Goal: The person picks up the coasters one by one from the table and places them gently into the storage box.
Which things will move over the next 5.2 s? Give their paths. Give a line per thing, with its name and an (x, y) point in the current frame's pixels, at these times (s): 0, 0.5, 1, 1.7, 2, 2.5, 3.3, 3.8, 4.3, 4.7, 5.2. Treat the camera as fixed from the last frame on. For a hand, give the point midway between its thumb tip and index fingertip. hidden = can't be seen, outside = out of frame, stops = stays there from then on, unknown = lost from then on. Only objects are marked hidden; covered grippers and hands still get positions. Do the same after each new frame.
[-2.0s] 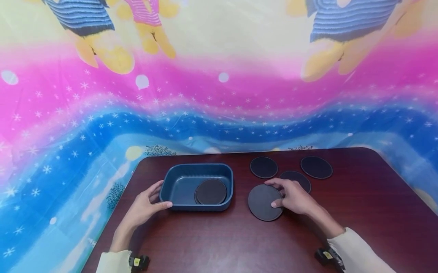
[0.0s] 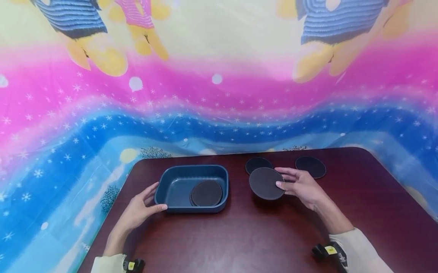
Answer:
round dark brown coaster: (267, 184) (266, 180) (261, 179) (257, 179) (254, 179) (249, 179) (244, 177) (242, 177) (240, 177) (236, 176) (230, 177)
right hand: (279, 176) (277, 172) (272, 171) (267, 171) (264, 170) (260, 170) (255, 169) (253, 169) (250, 169) (247, 169) (240, 170)

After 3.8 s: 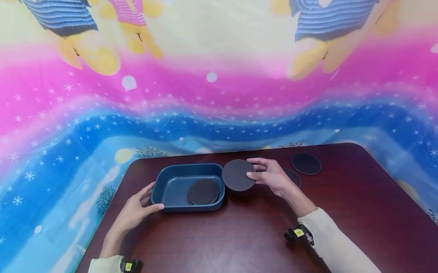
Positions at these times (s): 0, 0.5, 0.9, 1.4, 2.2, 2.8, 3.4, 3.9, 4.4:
round dark brown coaster: (239, 175) (236, 175) (233, 175) (226, 176) (219, 177) (217, 179) (212, 180) (209, 181) (206, 182)
right hand: (250, 167) (247, 167) (243, 167) (236, 168) (230, 170) (226, 171) (221, 172) (218, 173) (214, 174)

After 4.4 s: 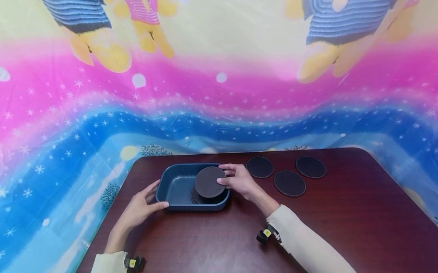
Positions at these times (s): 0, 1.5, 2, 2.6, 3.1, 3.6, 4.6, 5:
round dark brown coaster: (211, 182) (208, 185) (208, 188) (209, 191) stops
right hand: (220, 174) (215, 177) (213, 176) (234, 172) (267, 168) (291, 170) (291, 179) (294, 176)

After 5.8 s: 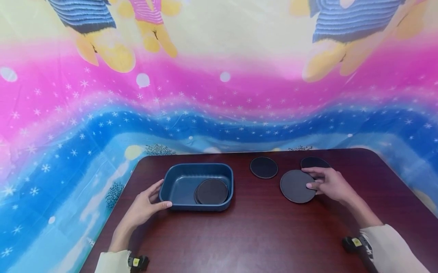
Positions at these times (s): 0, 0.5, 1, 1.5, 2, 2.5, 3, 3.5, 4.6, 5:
round dark brown coaster: (298, 187) (296, 185) (295, 183) (296, 183) (296, 181) (297, 180) (295, 179) (287, 176) (267, 175) (262, 175)
right hand: (307, 178) (307, 176) (307, 174) (308, 175) (309, 174) (310, 173) (308, 172) (300, 169) (279, 168) (274, 169)

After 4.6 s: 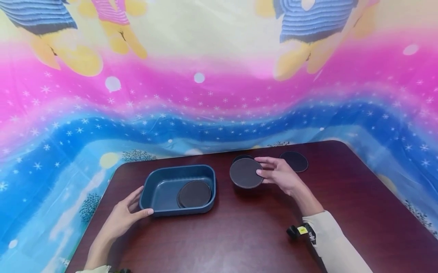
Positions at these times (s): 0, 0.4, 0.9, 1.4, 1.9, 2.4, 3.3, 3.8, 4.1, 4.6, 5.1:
round dark brown coaster: (246, 173) (242, 173) (233, 175) (227, 176) (220, 179) (214, 180) (205, 184) (201, 184) (200, 184) (197, 186) (195, 188)
right hand: (259, 165) (253, 166) (245, 167) (238, 168) (231, 171) (225, 172) (215, 174) (211, 175) (208, 175) (204, 176) (202, 177)

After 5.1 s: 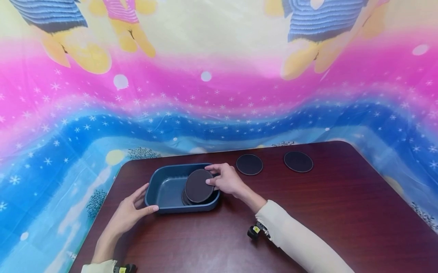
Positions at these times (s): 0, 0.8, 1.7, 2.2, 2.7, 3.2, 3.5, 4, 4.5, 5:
round dark brown coaster: (249, 165) (249, 165) (249, 165) (249, 165) (249, 165) (249, 165) (249, 164) (251, 165) (257, 171) (258, 173)
right hand: (207, 176) (203, 177) (235, 167) (253, 160) (254, 157) (252, 162) (253, 161) (258, 159) (264, 164) (267, 167)

